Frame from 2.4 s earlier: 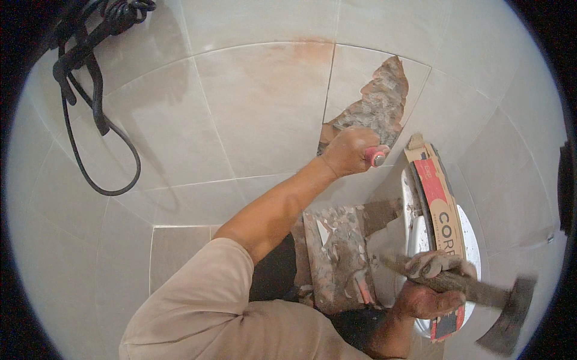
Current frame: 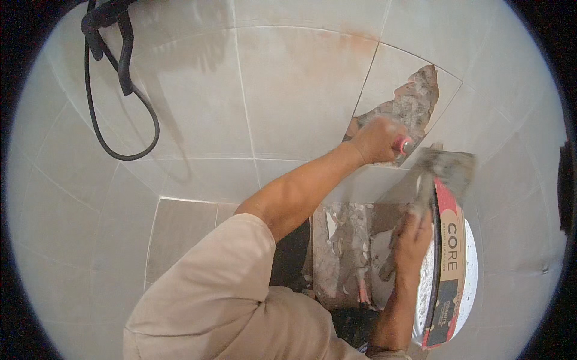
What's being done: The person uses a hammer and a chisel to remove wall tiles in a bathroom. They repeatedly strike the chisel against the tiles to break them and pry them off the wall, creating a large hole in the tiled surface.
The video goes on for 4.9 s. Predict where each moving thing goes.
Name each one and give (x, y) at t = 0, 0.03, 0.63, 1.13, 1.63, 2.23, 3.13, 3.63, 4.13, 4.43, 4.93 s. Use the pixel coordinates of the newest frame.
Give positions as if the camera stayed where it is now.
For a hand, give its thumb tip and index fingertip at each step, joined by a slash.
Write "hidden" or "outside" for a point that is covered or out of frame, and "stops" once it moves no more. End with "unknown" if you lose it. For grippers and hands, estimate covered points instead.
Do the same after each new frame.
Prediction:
chisel with red handle: (402, 143) (403, 139) (414, 128) (390, 106) (387, 101) (381, 104) (391, 155) (400, 152) (399, 143) (392, 130) (399, 171)
hatchet with wooden handle: (426, 196) (440, 194) (494, 214) (463, 183) (438, 239) (427, 174) (465, 310) (460, 276) (415, 188) (497, 248) (421, 243)
left hand: (402, 145)/(399, 139) (402, 144)/(398, 139) (407, 136)/(404, 128) (406, 124)/(397, 122) (401, 119)/(392, 114) (396, 121)/(388, 118) (397, 158)/(390, 151) (404, 154)/(400, 148) (400, 151)/(395, 145) (400, 142)/(393, 132) (407, 177)/(395, 166)
right hand: (417, 212)/(417, 212) (423, 214)/(422, 213) (486, 223)/(471, 216) (469, 172)/(467, 167) (493, 182)/(479, 173) (421, 183)/(425, 178) (445, 279)/(442, 251) (419, 256)/(419, 234) (404, 222)/(411, 221) (471, 243)/(459, 223) (400, 260)/(397, 253)

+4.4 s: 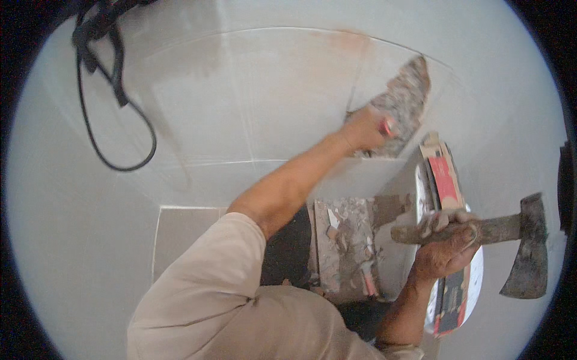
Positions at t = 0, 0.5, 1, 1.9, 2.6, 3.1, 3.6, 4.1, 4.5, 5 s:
chisel with red handle: (385, 126) (394, 165) (395, 155) (393, 137) (392, 160) (392, 133) (391, 149) (391, 157) (389, 160) (389, 155)
hatchet with wooden handle: (496, 231) (422, 234) (442, 232) (413, 173) (440, 246) (406, 185) (410, 194) (423, 207) (453, 238) (445, 219)
left hand: (393, 137)/(386, 128) (402, 171)/(390, 161) (399, 159)/(392, 151) (398, 144)/(393, 138) (402, 161)/(392, 156) (405, 145)/(394, 139) (397, 148)/(389, 143) (394, 161)/(393, 155) (395, 164)/(395, 156) (390, 159)/(390, 152)
right hand: (470, 228)/(456, 211) (402, 252)/(398, 245) (421, 252)/(413, 243) (400, 204)/(403, 205) (419, 257)/(411, 248) (392, 208)/(400, 201) (397, 211)/(401, 205) (404, 218)/(408, 217) (441, 246)/(426, 238) (413, 228)/(411, 213)

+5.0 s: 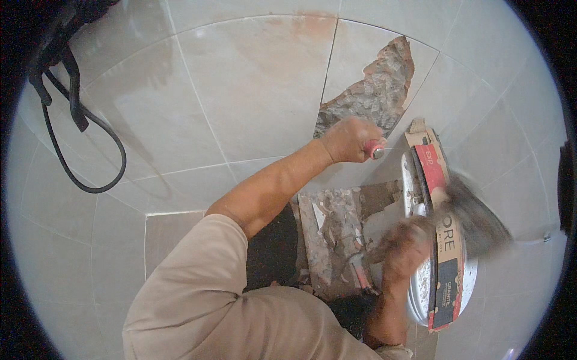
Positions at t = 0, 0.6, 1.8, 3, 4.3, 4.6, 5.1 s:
chisel with red handle: (373, 148) (364, 187) (370, 186) (318, 200) hidden hidden hidden
hatchet with wooden handle: (437, 220) (464, 271) (366, 269) (348, 304) hidden hidden hidden
left hand: (375, 152)/(375, 144) (371, 185)/(375, 179) (366, 189)/(368, 181) (318, 201)/(322, 186) (314, 126)/(318, 117) (333, 156)/(333, 146) (337, 194)/(340, 186)
right hand: (401, 231)/(400, 213) (448, 270)/(435, 248) (361, 285)/(369, 278) (340, 319)/(348, 318) (340, 298)/(343, 293) (337, 296)/(343, 301) (343, 299)/(345, 297)

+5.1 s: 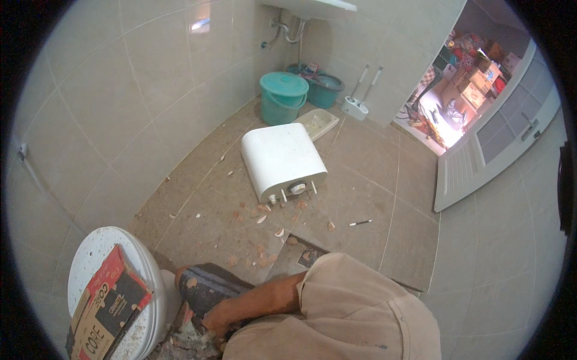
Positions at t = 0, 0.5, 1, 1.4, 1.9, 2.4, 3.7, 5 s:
hatchet with wooden handle: hidden (214, 331) (219, 321) (217, 321) (218, 324) (199, 357) hidden hidden
right hand: (221, 336)/(218, 330) (229, 334)/(225, 324) (235, 320)/(232, 309) (229, 322)/(230, 310) (229, 323)/(230, 311) (217, 351)/(202, 344) outside unknown

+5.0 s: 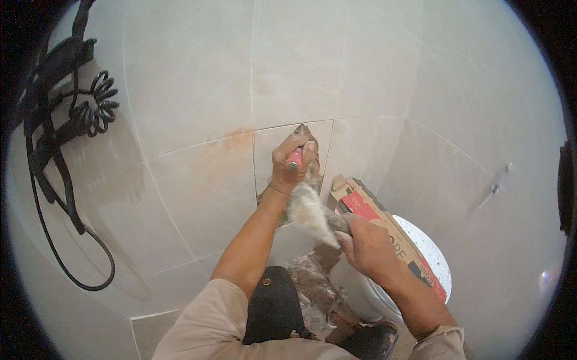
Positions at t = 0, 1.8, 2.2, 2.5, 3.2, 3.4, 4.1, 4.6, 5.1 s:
hatchet with wooden handle: (329, 220) (267, 247) (277, 251) (288, 202) (302, 190) (274, 260) (280, 215) (258, 263) (281, 238)
right hand: (335, 241)/(343, 220) (293, 252)/(310, 230) (303, 239)/(317, 219) (307, 222)/(323, 210) (318, 212)/(338, 206) (300, 247)/(319, 228) (299, 232)/(318, 217) (292, 250)/(310, 227) (296, 264)/(314, 250)

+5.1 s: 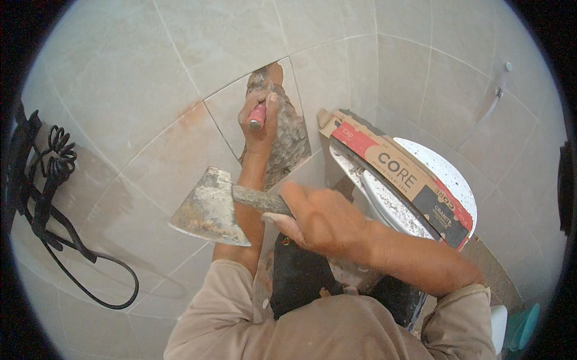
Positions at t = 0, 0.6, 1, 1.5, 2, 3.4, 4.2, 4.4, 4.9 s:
chisel with red handle: (258, 114) (266, 114) (272, 115) (292, 129) (278, 120) (280, 115) (270, 117) (267, 121) (272, 123)
hatchet with wooden handle: (251, 198) (275, 202) (289, 203) (316, 216) (303, 208) (306, 142) (290, 154) (261, 184) (254, 225)
left hand: (274, 95)/(271, 97) (281, 96)/(278, 96) (283, 96)/(281, 95) (302, 114)/(297, 112) (289, 105)/(285, 107) stops
right hand: (274, 222)/(292, 201) (295, 223)/(304, 210) (307, 225)/(313, 215) (326, 237)/(333, 228) (318, 234)/(329, 223) (323, 157)/(334, 147) (307, 170)/(324, 156) (290, 192)/(305, 175) (288, 201)/(299, 179)

